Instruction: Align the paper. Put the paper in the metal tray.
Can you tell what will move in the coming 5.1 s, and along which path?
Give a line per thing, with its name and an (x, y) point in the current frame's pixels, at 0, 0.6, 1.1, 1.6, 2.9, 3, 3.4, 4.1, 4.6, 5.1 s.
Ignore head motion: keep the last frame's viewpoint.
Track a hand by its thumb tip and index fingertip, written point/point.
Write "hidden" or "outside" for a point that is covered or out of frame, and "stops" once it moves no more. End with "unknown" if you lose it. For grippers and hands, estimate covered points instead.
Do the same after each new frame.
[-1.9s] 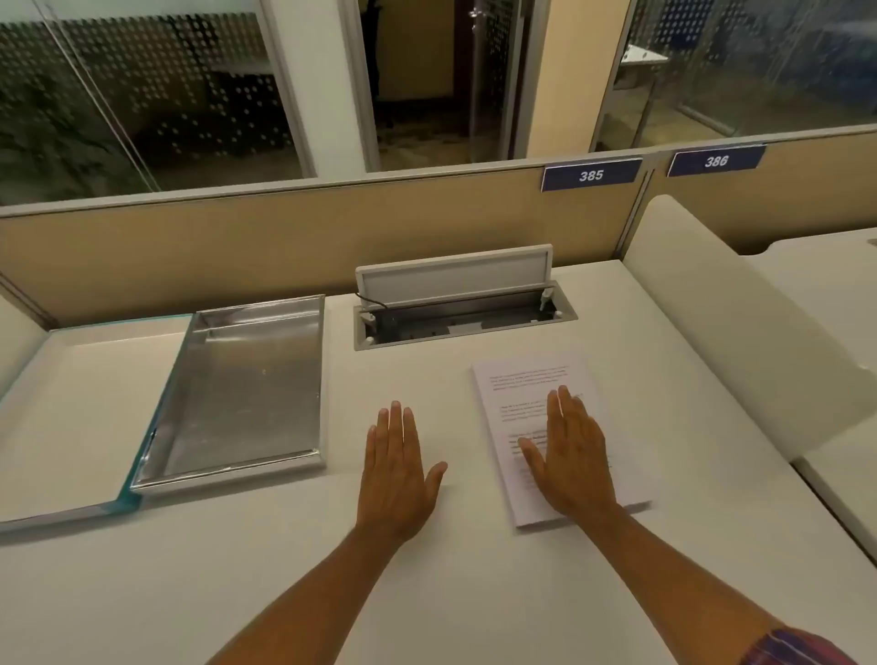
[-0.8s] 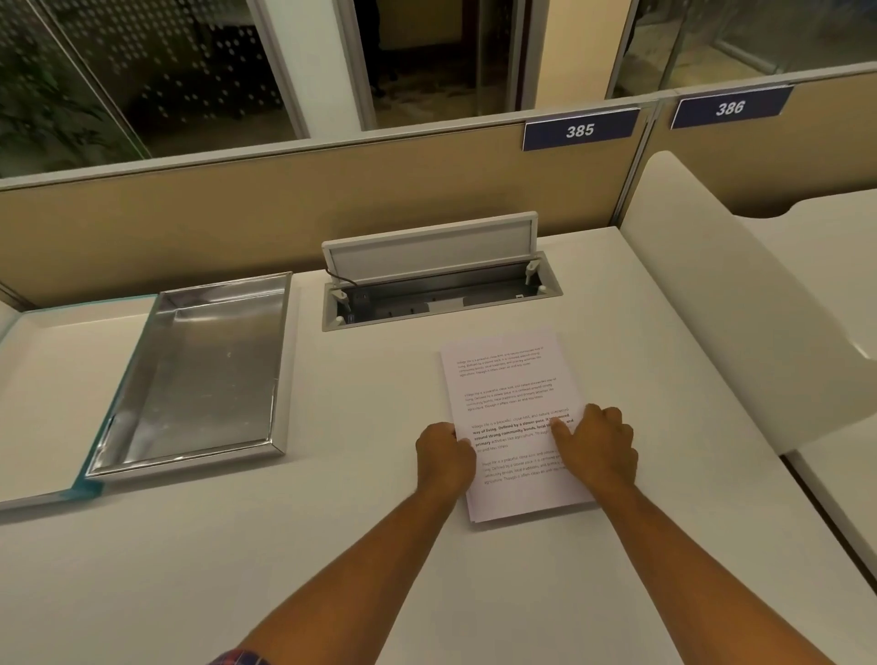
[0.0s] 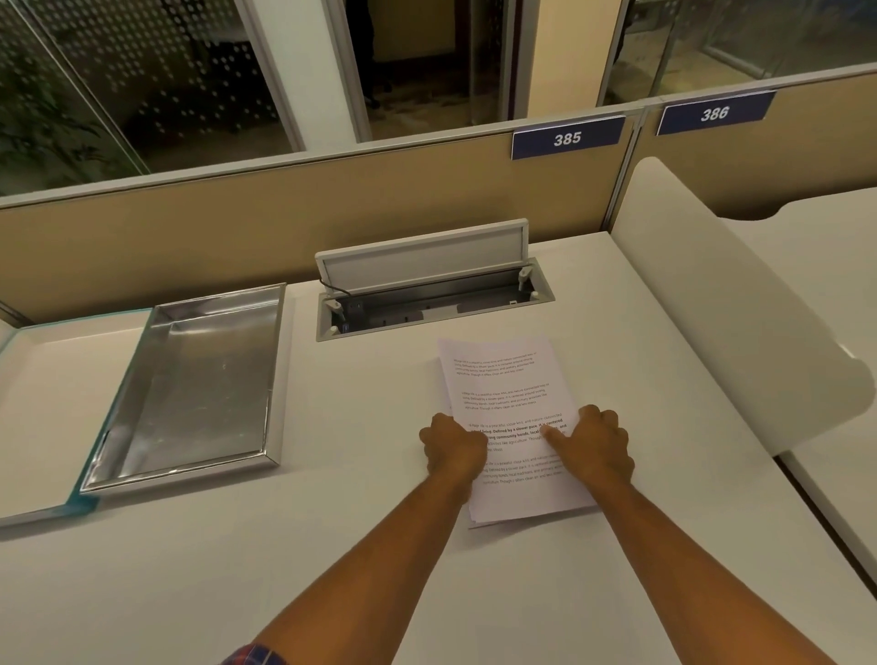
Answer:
stack of printed paper: (515, 428) (513, 427) (518, 418) (415, 437) (317, 444) (324, 436) (309, 427) (220, 381) (226, 384) (208, 387)
left hand: (479, 440)/(466, 426) (480, 432)/(459, 423) (462, 408)/(460, 398) (341, 439)/(352, 421) (229, 478)/(212, 450) (235, 491)/(223, 464) (208, 478)/(215, 458) (139, 401)/(149, 398) (153, 402)/(163, 398) (124, 416)/(125, 416)
right hand: (545, 428)/(582, 422) (543, 429)/(583, 419) (562, 397)/(580, 410) (475, 400)/(475, 402) (365, 459)/(361, 434) (377, 466)/(361, 451) (358, 457)/(348, 447) (239, 378)/(252, 382) (236, 383)/(243, 385) (180, 406)/(220, 371)

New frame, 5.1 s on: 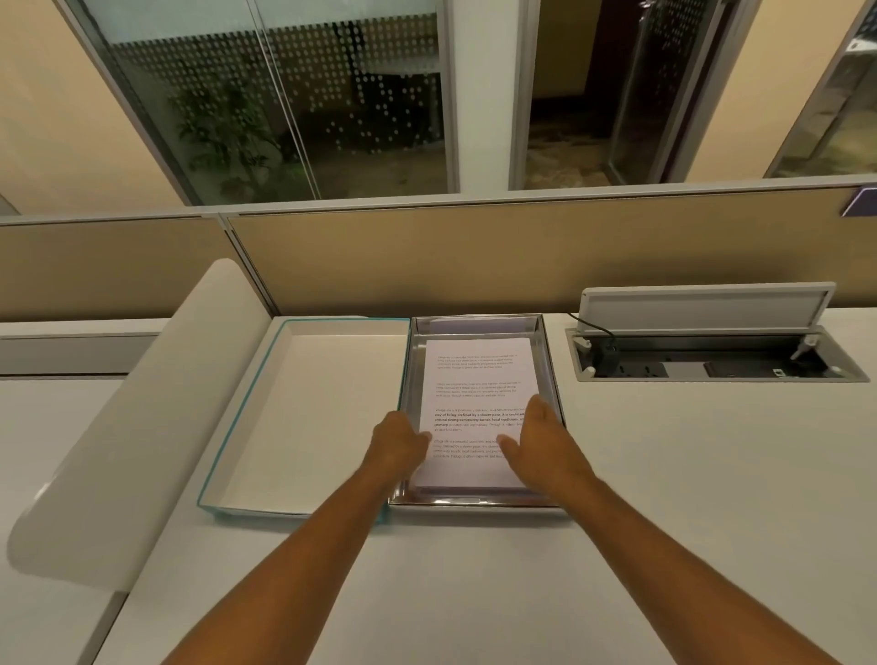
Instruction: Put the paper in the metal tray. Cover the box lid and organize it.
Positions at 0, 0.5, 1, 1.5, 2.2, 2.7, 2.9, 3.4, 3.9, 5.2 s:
teal and white box lid: (318, 411) (318, 414) (318, 413) (310, 385) (447, 345) (477, 382) (477, 387) (479, 393) (480, 396) (479, 414)
left hand: (426, 430)/(415, 429) (306, 482)/(235, 507) (311, 500)/(274, 505) (329, 458)/(259, 448) (453, 450)/(422, 399) (465, 503)/(479, 441) (488, 504)/(474, 445) (398, 456)/(402, 458) (402, 466)/(400, 469) (453, 377)/(431, 351)
right hand: (499, 434)/(526, 402) (478, 520)/(504, 465) (478, 530)/(503, 470) (478, 532)/(503, 469) (550, 433)/(530, 429) (576, 428)/(578, 435) (577, 446)/(575, 456) (579, 464)/(574, 474) (579, 477)/(576, 497) (504, 441)/(533, 407)

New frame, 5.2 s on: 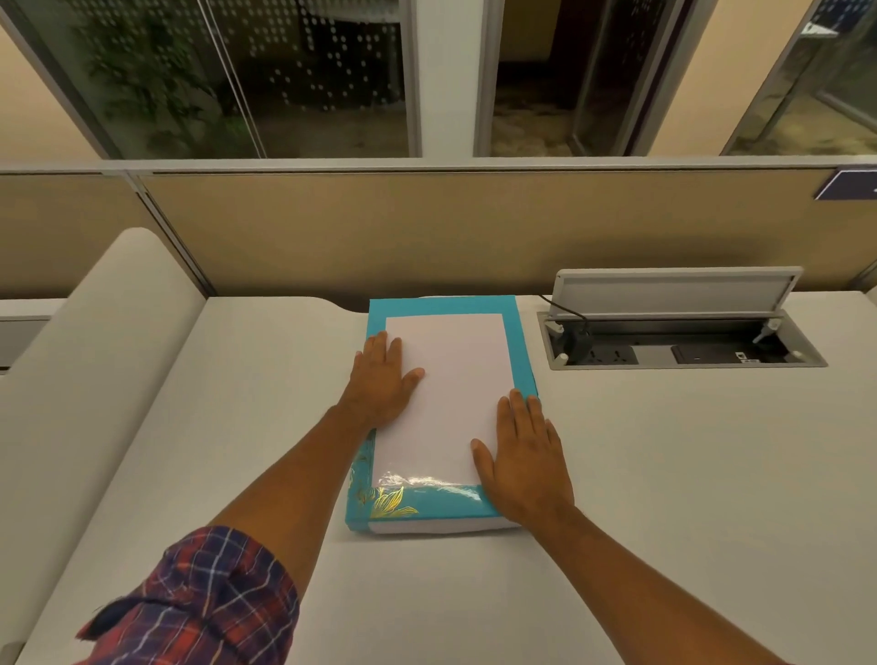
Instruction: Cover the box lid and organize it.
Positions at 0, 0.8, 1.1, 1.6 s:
left hand: (418, 369)/(393, 339) (415, 367)/(387, 334) (415, 370)/(387, 335) (433, 411)/(404, 365)
right hand: (475, 441)/(506, 400) (473, 353)/(498, 323) (472, 356)/(495, 325) (490, 418)/(509, 374)

